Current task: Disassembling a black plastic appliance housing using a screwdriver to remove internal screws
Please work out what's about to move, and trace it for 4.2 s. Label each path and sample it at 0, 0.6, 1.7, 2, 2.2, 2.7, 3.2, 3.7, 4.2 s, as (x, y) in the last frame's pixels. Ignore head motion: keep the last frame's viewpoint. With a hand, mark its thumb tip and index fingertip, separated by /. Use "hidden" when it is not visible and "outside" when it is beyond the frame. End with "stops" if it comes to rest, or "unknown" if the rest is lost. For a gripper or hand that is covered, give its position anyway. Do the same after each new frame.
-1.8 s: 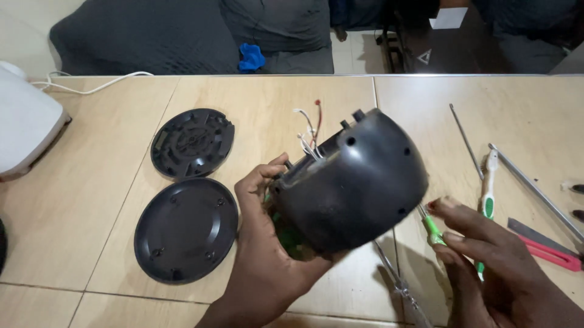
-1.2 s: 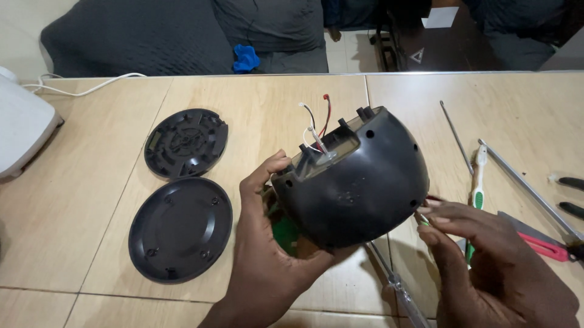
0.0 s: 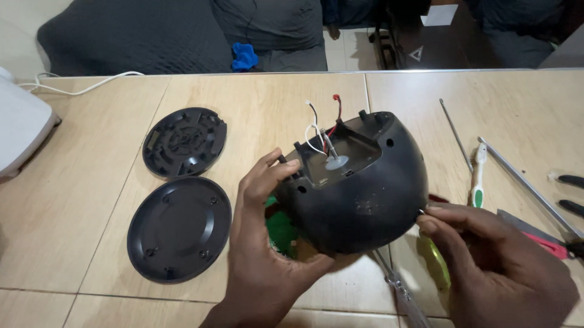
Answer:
black round appliance housing: (352, 184) (351, 178) (345, 185) (337, 181) (337, 181) (339, 182) (342, 189) (355, 209) (343, 201)
clear-handled screwdriver: (395, 282) (395, 282) (395, 282) (395, 282) (396, 282) (438, 262) (431, 271) (443, 276) (418, 254)
green-handled tester screwdriver: (434, 255) (434, 255) (434, 255) (434, 255) (434, 255) (434, 255) (434, 255) (434, 255) (472, 250)
left hand: (351, 252)/(294, 166) (335, 237)/(303, 147) (370, 255)/(289, 162) (365, 249)/(290, 172) (365, 249)/(294, 173) (369, 245)/(291, 154) (373, 258)/(306, 179) (385, 273)/(325, 217) (373, 260)/(310, 196)
right hand: (429, 205)/(432, 205) (419, 196)/(426, 200) (411, 208)/(412, 203) (407, 240)/(410, 244) (392, 299)/(408, 283) (430, 275)/(448, 261) (422, 277)/(438, 274) (442, 275)/(438, 272) (415, 255)/(417, 246)

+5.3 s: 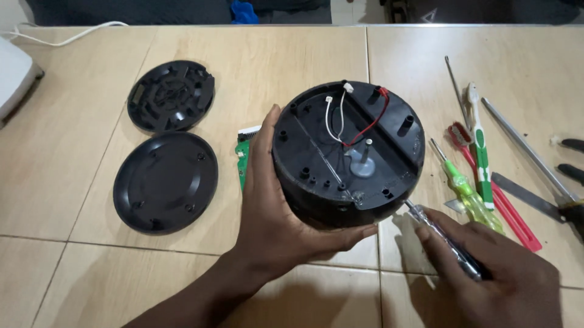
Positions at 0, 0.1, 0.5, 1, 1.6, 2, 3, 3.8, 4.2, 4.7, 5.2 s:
black round appliance housing: (349, 153) (350, 154) (347, 153) (347, 155) (363, 149) (395, 119) (371, 164) (369, 166) (364, 169) (350, 166) (344, 161)
clear-handled screwdriver: (427, 223) (424, 224) (416, 215) (418, 215) hidden hidden (423, 222) (445, 239) (454, 239) (465, 237) (454, 225)
left hand: (371, 232)/(276, 111) (369, 231)/(275, 110) (370, 231)/(274, 112) (369, 232)/(274, 115) (366, 269)/(279, 100) (260, 209)/(267, 75) (361, 254)/(302, 103) (368, 260)/(308, 124) (364, 271)/(301, 135) (358, 260)/(285, 133) (351, 258)/(281, 127)
right hand: (427, 238)/(427, 216) (429, 234)/(429, 213) (422, 233)/(422, 214) (426, 234)/(423, 208) (453, 187)/(439, 185) (499, 167)/(492, 119) (425, 240)/(429, 216) (460, 242)/(447, 224) (472, 232)/(448, 230) (465, 263)/(447, 215) (460, 248)/(454, 211)

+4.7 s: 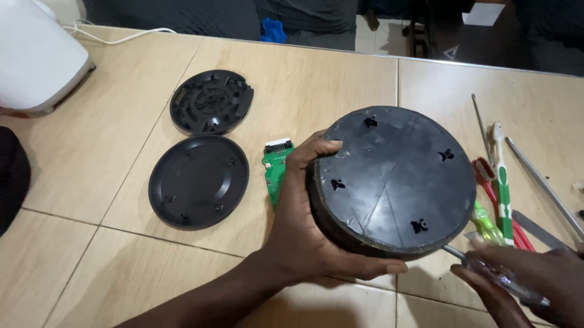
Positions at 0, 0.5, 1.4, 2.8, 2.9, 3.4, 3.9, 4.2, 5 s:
clear-handled screwdriver: (480, 266) (474, 252) (466, 265) (461, 276) (456, 265) (465, 259) (461, 253) (461, 262) (461, 259)
left hand: (391, 270)/(334, 145) (386, 267)/(331, 140) (384, 270)/(339, 147) (388, 279)/(342, 155) (391, 270)/(344, 151) (389, 259)/(339, 146) (393, 260)/(339, 145) (390, 268)/(344, 152) (388, 269)/(333, 149)
right hand: (477, 292)/(462, 242) (475, 276)/(472, 238) (470, 276)/(470, 243) (464, 268)/(498, 319) (465, 269)/(492, 300) (449, 258)/(467, 261) (460, 266)/(473, 253) (465, 256)/(483, 285) (452, 267)/(468, 253)

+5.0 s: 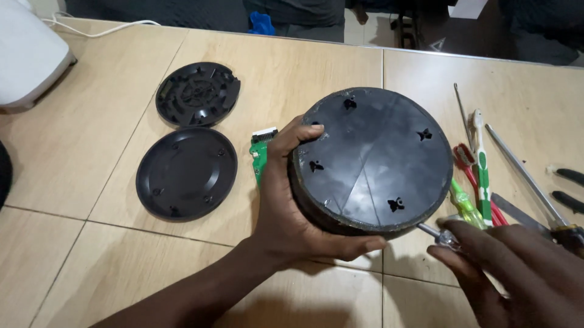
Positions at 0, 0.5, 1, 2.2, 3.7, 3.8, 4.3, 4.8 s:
black round appliance housing: (371, 164) (383, 173) (360, 153) (358, 151) (356, 160) (355, 157) (348, 149) (350, 151)
clear-handled screwdriver: (444, 239) (448, 261) hidden (466, 233) (445, 241) (441, 235) (436, 215) (436, 211)
left hand: (372, 248)/(317, 132) (375, 265)/(325, 138) (355, 215)/(300, 115) (354, 198)/(299, 104) (356, 252)/(293, 115) (356, 249)/(292, 115) (356, 232)/(288, 113) (361, 228)/(292, 115)
right hand: (436, 247)/(451, 233) (446, 237)/(463, 289) unknown

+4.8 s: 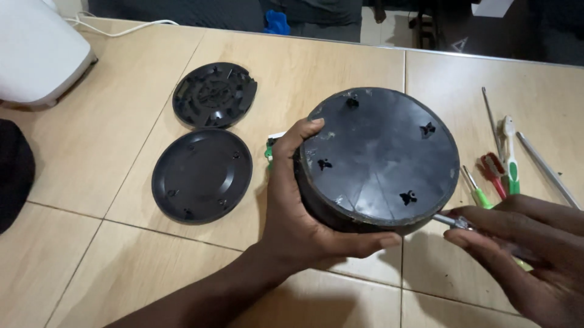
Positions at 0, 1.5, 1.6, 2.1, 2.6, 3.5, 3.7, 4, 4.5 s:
black round appliance housing: (377, 161) (391, 165) (393, 170) (389, 164) (384, 164) (383, 163) (386, 163) stops
clear-handled screwdriver: (464, 225) (458, 239) (460, 247) (470, 238) (458, 236) (477, 246) (467, 241) (442, 233) (464, 238)
left hand: (386, 243)/(315, 120) (397, 255)/(328, 131) (400, 258)/(332, 135) (395, 254)/(325, 131) (394, 251)/(328, 132) (391, 246)/(323, 124) (395, 253)/(326, 130) stops
right hand: (453, 227)/(457, 225) (468, 233)/(464, 240) (470, 234)/(462, 242) (455, 243)/(459, 242) (448, 237)/(460, 238) (458, 247)/(466, 225) (450, 242)/(457, 233) (456, 235)/(446, 247) (447, 235)/(448, 231)

